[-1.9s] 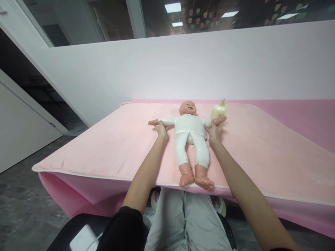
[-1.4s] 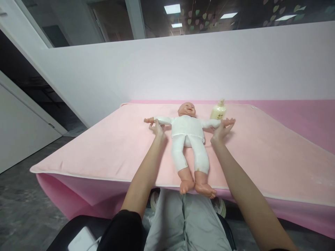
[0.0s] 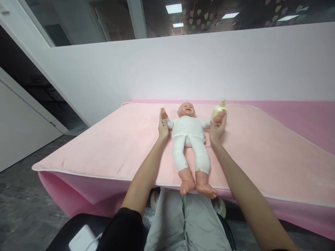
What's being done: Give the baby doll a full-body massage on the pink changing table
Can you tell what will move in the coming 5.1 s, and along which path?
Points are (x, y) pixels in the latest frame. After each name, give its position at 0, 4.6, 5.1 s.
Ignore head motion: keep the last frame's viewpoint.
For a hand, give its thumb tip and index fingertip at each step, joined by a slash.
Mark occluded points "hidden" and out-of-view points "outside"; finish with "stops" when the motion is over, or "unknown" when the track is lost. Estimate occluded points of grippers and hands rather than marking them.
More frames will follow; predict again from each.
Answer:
right hand: (212, 122)/(226, 113) (220, 124)/(233, 120) (204, 125)/(206, 112)

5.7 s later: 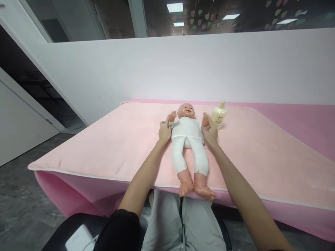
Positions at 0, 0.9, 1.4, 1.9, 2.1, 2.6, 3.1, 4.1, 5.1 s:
right hand: (204, 127)/(207, 116) (217, 124)/(230, 120) (221, 128)/(229, 127) (201, 128)/(197, 118) (200, 130)/(194, 121) (222, 126)/(231, 121) (223, 127)/(230, 125) unknown

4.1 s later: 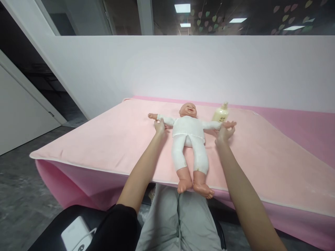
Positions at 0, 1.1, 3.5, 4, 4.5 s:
left hand: (163, 118)/(161, 117) (171, 119)/(167, 113) (171, 120)/(168, 115) (159, 121)/(160, 120) (173, 124)/(173, 116)

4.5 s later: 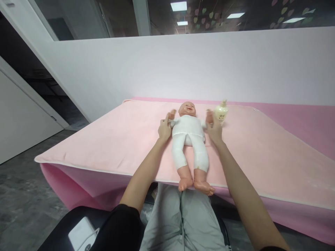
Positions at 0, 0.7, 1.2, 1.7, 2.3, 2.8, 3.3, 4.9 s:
left hand: (173, 124)/(173, 115) (167, 117)/(161, 110) (160, 123)/(158, 120) (172, 123)/(171, 114) (171, 119)/(170, 112) (159, 123)/(155, 120) unknown
right hand: (208, 124)/(211, 113) (219, 120)/(231, 111) unknown

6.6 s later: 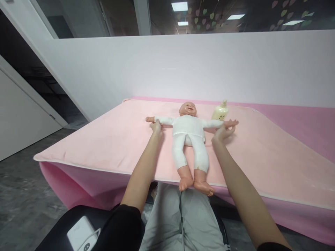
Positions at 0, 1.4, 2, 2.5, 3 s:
right hand: (224, 124)/(236, 120) (226, 124)/(231, 122) (200, 121)/(201, 117) (201, 120)/(201, 124) (202, 123)/(201, 117)

